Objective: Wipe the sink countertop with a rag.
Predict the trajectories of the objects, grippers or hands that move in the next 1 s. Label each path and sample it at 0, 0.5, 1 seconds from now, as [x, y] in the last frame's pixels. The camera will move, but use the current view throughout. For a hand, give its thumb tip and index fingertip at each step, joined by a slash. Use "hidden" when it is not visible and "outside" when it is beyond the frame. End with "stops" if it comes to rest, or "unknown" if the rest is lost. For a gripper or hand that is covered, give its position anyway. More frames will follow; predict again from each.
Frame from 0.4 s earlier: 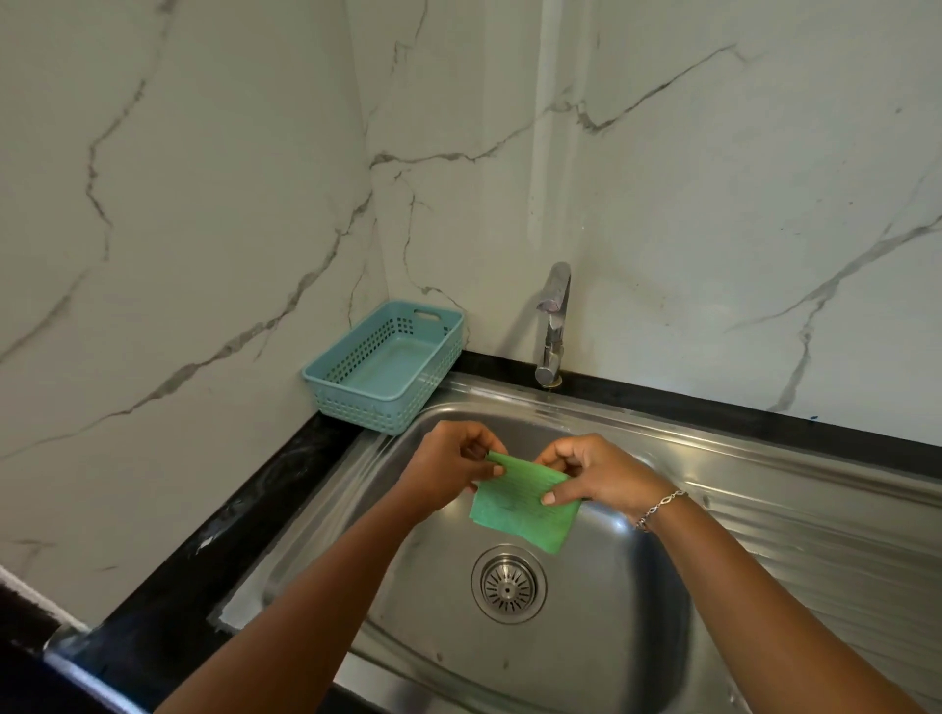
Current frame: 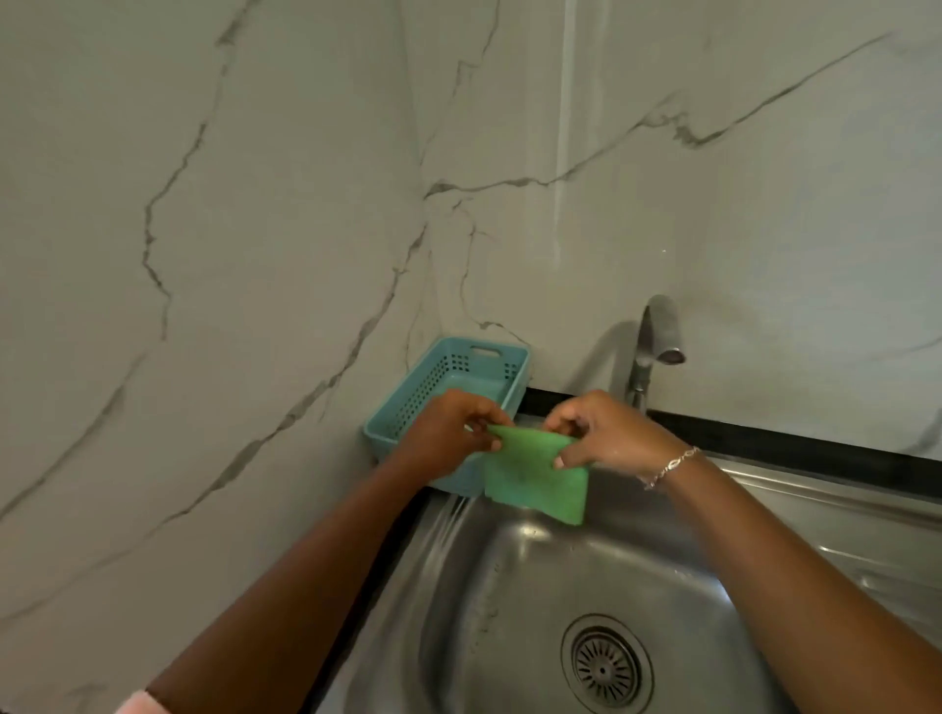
green rag: [536, 473] [450, 390] [411, 437]
left hand: [496, 447]/[506, 426] [429, 366]/[429, 353] [382, 451]/[389, 433]
right hand: [553, 468]/[536, 443] [458, 377]/[458, 367] [431, 443]/[428, 438]

